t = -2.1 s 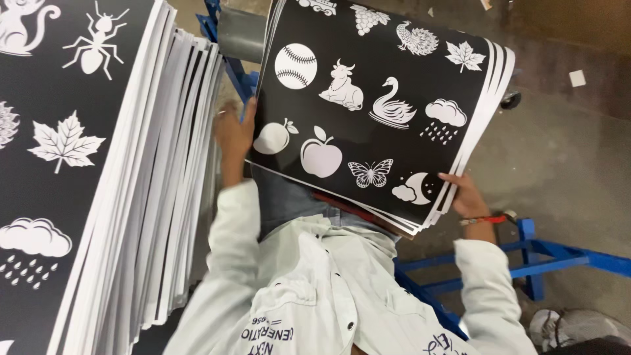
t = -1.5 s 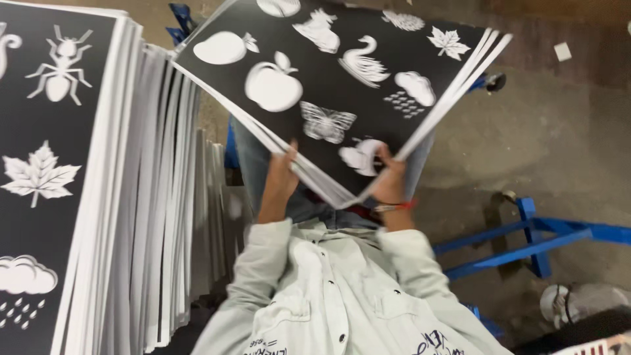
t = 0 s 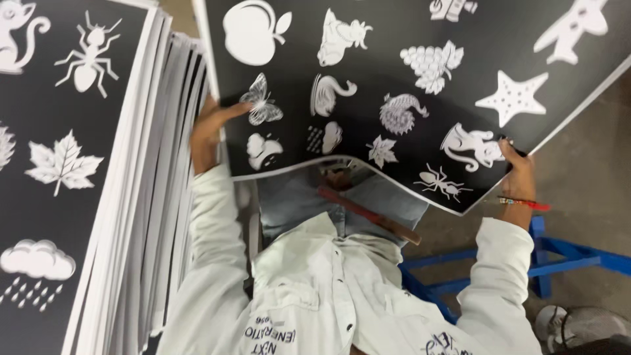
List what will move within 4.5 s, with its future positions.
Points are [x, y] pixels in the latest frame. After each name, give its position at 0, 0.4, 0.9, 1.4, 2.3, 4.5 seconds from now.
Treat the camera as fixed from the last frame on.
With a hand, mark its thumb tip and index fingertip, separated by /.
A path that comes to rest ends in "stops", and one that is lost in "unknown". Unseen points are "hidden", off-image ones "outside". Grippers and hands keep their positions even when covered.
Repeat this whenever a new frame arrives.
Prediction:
bunch of black sheets with white pictures: [394, 84] [392, 81] [400, 80] [397, 77] [288, 80] outside
left hand: [248, 106]/[237, 74] [264, 109]/[256, 100] [232, 81]/[217, 49] [248, 103]/[243, 92] [196, 193]/[179, 184] [6, 281]/outside
right hand: [504, 138]/[513, 125] [493, 153]/[507, 146] [577, 166]/[611, 149] [480, 167]/[494, 160] [419, 137]/[424, 122] [271, 299]/[252, 290]

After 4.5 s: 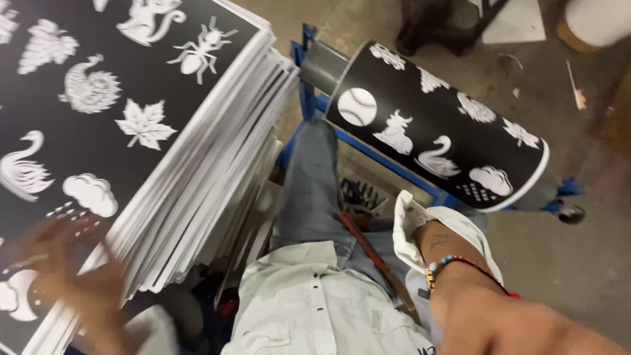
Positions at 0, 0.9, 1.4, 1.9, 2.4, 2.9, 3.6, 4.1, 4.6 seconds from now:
long red knife with wooden handle: [377, 261] [369, 248] [380, 236] [374, 220] [371, 216] [466, 187] [418, 167] [467, 180] [461, 175]
roller wrapped in black printed sheets: [434, 126] [470, 114] [476, 123] [453, 127] [423, 113] [485, 122] [465, 98] [454, 101] [461, 94]
left hand: [92, 259]/[69, 246] [432, 70]/[429, 55] [424, 83]/[425, 64] [417, 57]/[418, 50] [396, 39]/[400, 37] [434, 95]/[444, 63] [397, 90]/[421, 73] [409, 93]/[426, 74] [424, 105]/[430, 74]
right hand: outside [386, 262]/[391, 254] [392, 246]/[394, 251] [390, 234]/[389, 240] [388, 234]/[387, 239] [485, 191]/[477, 185] [433, 153]/[429, 158] [476, 173]/[469, 172] [472, 168]/[463, 167]

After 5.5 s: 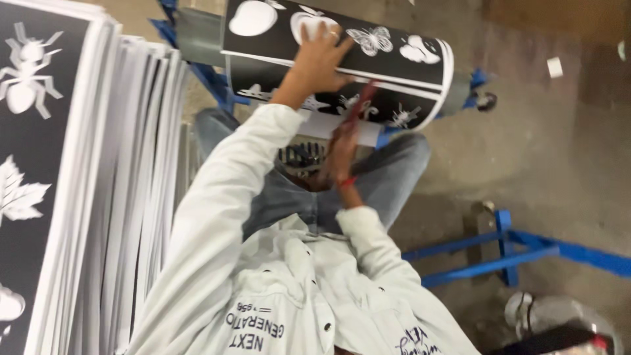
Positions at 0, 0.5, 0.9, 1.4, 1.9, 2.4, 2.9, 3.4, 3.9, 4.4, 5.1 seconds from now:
long red knife with wooden handle: [351, 123] [243, 80] [252, 91] [334, 107] [448, 87] [438, 110] [431, 128] [446, 122] [461, 123] [416, 111] [445, 115]
roller wrapped in black printed sheets: [335, 67] [343, 65] [342, 67] [339, 71] [321, 67] stops
left hand: [351, 82]/[350, 38] [358, 81]/[364, 45] [355, 81]/[363, 44] [352, 82]/[359, 49] [338, 72]/[342, 44] [339, 68]/[340, 39] [337, 76]/[343, 40] [336, 81]/[344, 44] stops
right hand: [347, 127]/[342, 126] [253, 104]/[243, 83] [277, 113]/[266, 94] [344, 119]/[337, 109] [441, 87]/[448, 96] [437, 107]/[441, 116] [427, 125]/[430, 132] [431, 121]/[440, 125] [450, 121]/[459, 126] [402, 112]/[412, 113] [430, 112]/[440, 115]

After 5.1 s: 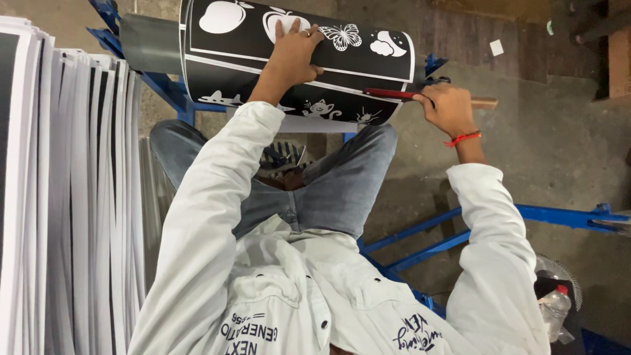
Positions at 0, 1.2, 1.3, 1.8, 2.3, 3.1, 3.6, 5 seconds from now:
long red knife with wooden handle: [430, 98] [411, 99] [407, 97] [375, 91] [332, 89] [321, 149] [406, 145] [337, 131]
roller wrapped in black printed sheets: [298, 61] [305, 62] [305, 63] [306, 62] [306, 63] [311, 64] [307, 76] [333, 57]
left hand: [317, 73]/[321, 34] [322, 74]/[327, 36] [322, 74]/[327, 37] [329, 63]/[326, 41] [351, 52]/[330, 53] [317, 88]/[333, 51] [307, 41]/[311, 28] [335, 89]/[337, 46]
right hand: [416, 95]/[425, 98] [402, 97]/[408, 98] [398, 95]/[403, 97] [363, 91]/[374, 94] [316, 86]/[323, 84] [306, 146]/[313, 147] [405, 143]/[400, 143] [338, 113]/[335, 112]

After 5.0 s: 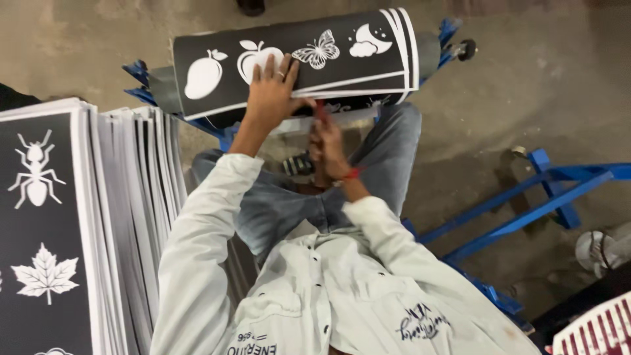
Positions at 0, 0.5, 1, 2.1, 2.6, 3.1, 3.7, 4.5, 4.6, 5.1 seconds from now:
long red knife with wooden handle: [320, 138] [404, 104] [322, 127] [344, 122] [364, 122] [354, 108] [277, 160] [411, 72] [410, 81] [399, 87]
roller wrapped in black printed sheets: [294, 71] [294, 79] [287, 71] [300, 73] [295, 77] [293, 73] [286, 72] [270, 73] stops
left hand: [306, 100]/[294, 60] [288, 55]/[284, 30] [293, 87]/[288, 52] [301, 85]/[294, 47] [291, 86]/[298, 56] [279, 69]/[280, 37] [275, 74]/[279, 48] [263, 77]/[264, 52] [263, 80]/[265, 49] [264, 83]/[265, 51]
right hand: [316, 121]/[315, 120] [404, 98]/[401, 102] [314, 112]/[316, 118] [337, 107]/[338, 117] [371, 104]/[366, 106] [350, 97]/[350, 105] [261, 126]/[257, 121] [399, 68]/[401, 69] [401, 74]/[404, 76] [399, 90]/[399, 92]

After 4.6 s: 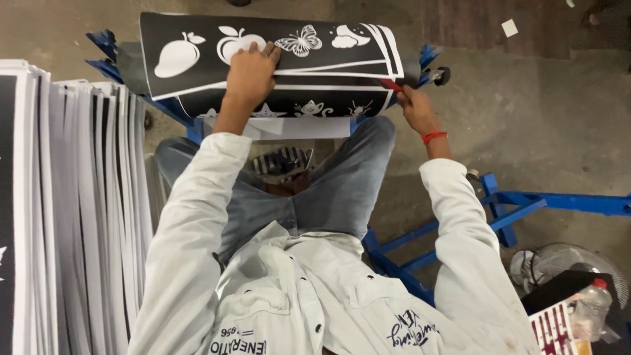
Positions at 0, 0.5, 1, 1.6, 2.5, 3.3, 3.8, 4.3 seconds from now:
long red knife with wooden handle: [408, 99] [396, 103] [435, 105] [418, 86] [361, 98] [464, 61] [432, 63] [403, 66]
roller wrapped in black printed sheets: [276, 71] [277, 70] [277, 70] [280, 71] [306, 61] [321, 67] [321, 59] [302, 49]
left hand: [268, 78]/[275, 47] [267, 81]/[274, 49] [272, 80]/[276, 46] [273, 81]/[279, 47] [294, 63]/[292, 57] [315, 56]/[314, 49] [311, 46]/[307, 36] [308, 38]/[309, 24]
right hand: [401, 91]/[403, 94] [395, 106]/[395, 108] [429, 108]/[433, 110] [415, 91]/[420, 92] [361, 103]/[368, 99] [439, 75]/[451, 69] unknown

